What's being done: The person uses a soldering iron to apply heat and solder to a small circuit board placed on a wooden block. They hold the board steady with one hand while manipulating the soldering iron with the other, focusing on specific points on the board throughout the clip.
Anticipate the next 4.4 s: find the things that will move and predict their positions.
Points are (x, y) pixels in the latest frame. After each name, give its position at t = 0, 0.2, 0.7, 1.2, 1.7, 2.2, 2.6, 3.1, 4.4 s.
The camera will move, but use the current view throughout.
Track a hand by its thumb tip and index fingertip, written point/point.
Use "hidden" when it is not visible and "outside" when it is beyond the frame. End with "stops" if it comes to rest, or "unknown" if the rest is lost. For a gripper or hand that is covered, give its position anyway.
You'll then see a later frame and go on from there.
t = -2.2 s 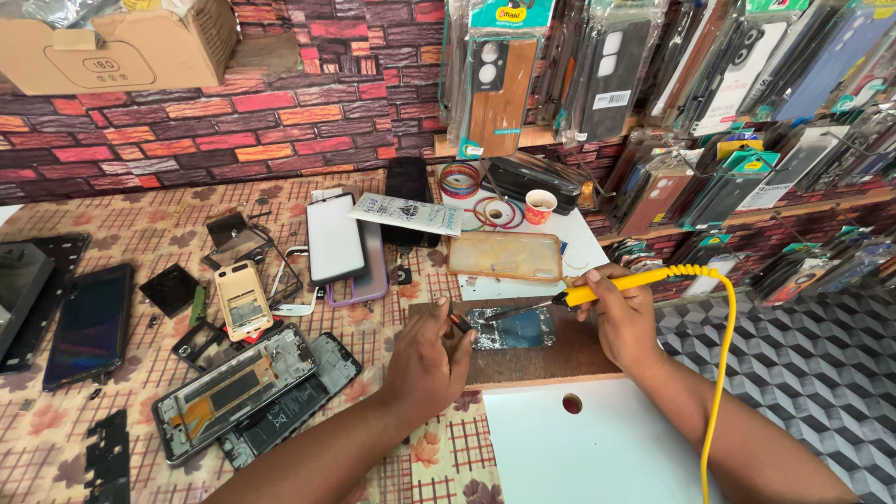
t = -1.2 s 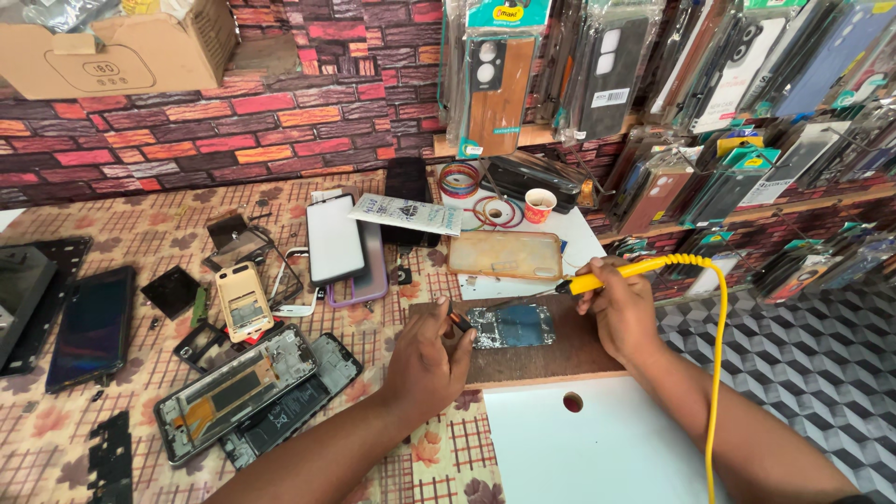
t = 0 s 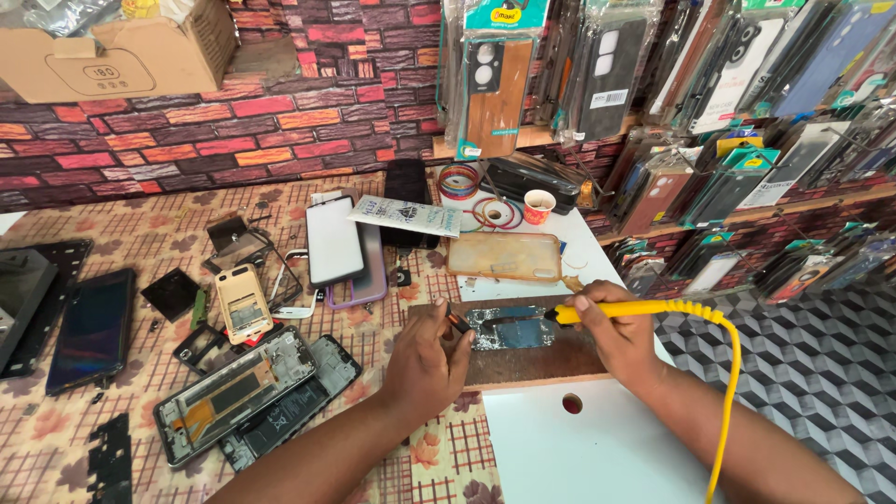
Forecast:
yellow soldering iron: (581, 314) (588, 294) (589, 286) (587, 289) (590, 284) (589, 284) (588, 289) (590, 283) (593, 281)
right hand: (584, 301)/(578, 308) (593, 277)/(584, 287) (595, 268)/(586, 279) (594, 271)/(584, 281) (598, 265)/(588, 276) (594, 265)/(586, 276) (595, 272)/(583, 280) (598, 264)/(588, 276) (602, 265)/(593, 272)

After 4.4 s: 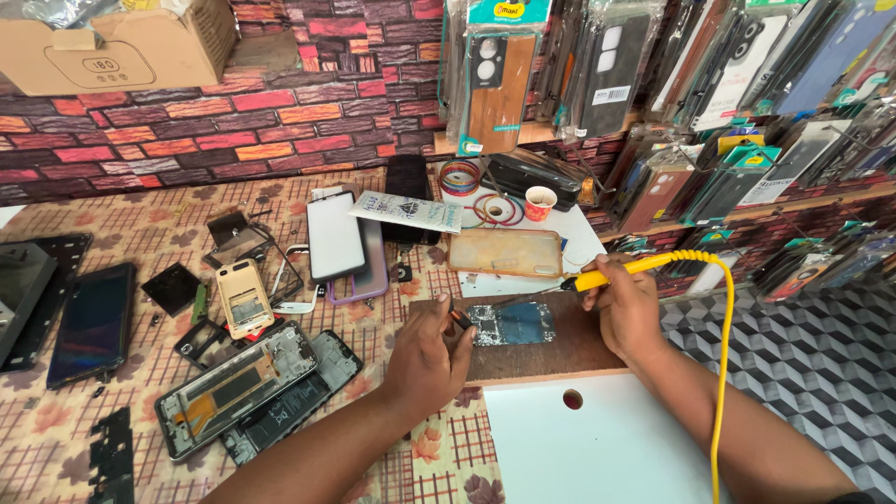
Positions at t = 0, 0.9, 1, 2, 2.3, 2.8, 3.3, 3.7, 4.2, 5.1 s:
yellow soldering iron: (595, 279) (589, 294) (588, 291) (589, 282) (589, 289) (595, 282) (590, 282) (585, 301) (592, 278) (578, 282)
right hand: (604, 262)/(595, 269) (595, 279)/(586, 284) (598, 276)/(587, 282) (597, 265)/(585, 274) (594, 274)/(584, 282) (605, 266)/(593, 273) (598, 266)/(586, 274) (586, 290)/(581, 296) (601, 262)/(587, 269) (582, 267)/(567, 277)

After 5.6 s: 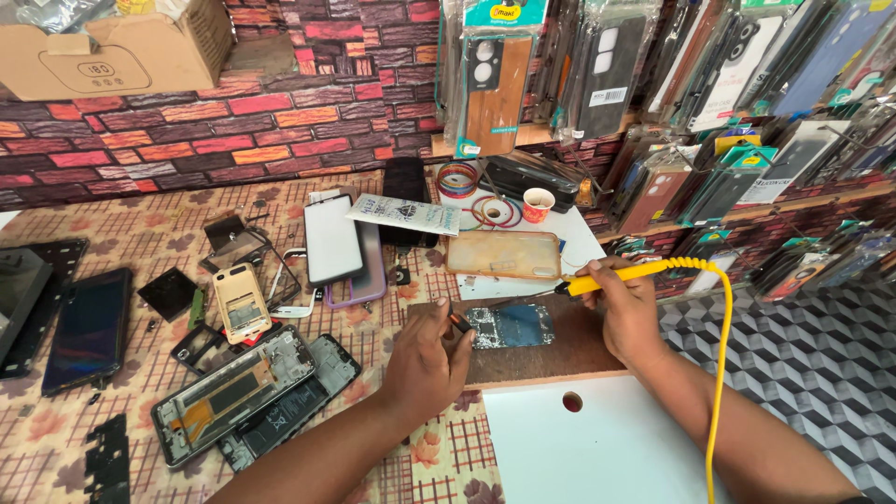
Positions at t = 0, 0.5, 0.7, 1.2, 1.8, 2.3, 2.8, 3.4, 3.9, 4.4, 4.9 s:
yellow soldering iron: (589, 283) (592, 284) (592, 286) (596, 283) (592, 286) (596, 284) (595, 285) (592, 298) (597, 280) (596, 281) (588, 309)
right hand: (596, 267)/(584, 277) (600, 267)/(589, 275) (601, 269)/(591, 277) (605, 266)/(599, 273) (601, 268)/(590, 276) (608, 266)/(599, 273) (602, 267)/(594, 276) (595, 283)/(588, 290) (607, 263)/(600, 270) (605, 265)/(596, 273) (590, 297)/(586, 304)

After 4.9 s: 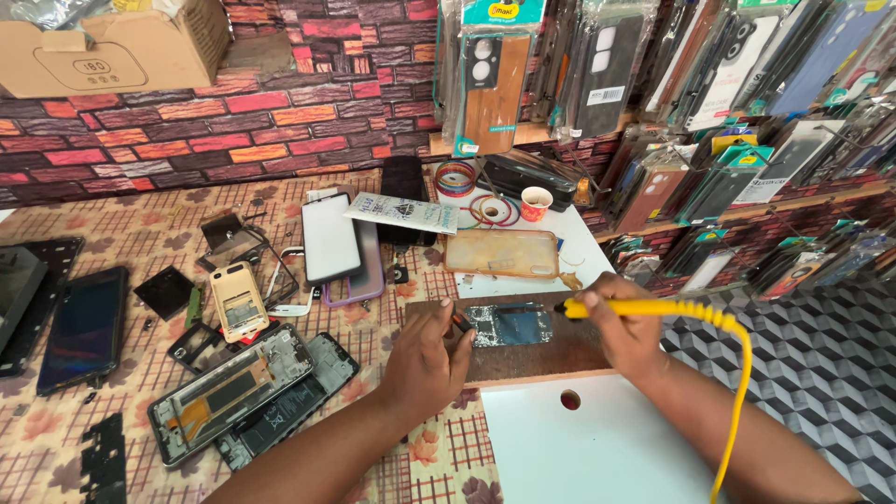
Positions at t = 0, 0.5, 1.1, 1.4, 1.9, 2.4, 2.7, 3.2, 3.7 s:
yellow soldering iron: (589, 308) (605, 277) (599, 282) (591, 302) (600, 288) (597, 299) (587, 327) (600, 293) (594, 303)
right hand: (591, 296)/(587, 303) (616, 259)/(610, 265) (609, 264)/(602, 269) (597, 291)/(592, 297) (613, 269)/(604, 273) (604, 284)/(597, 292) (587, 315)/(589, 323) (610, 279)/(601, 285) (600, 290)/(593, 297)

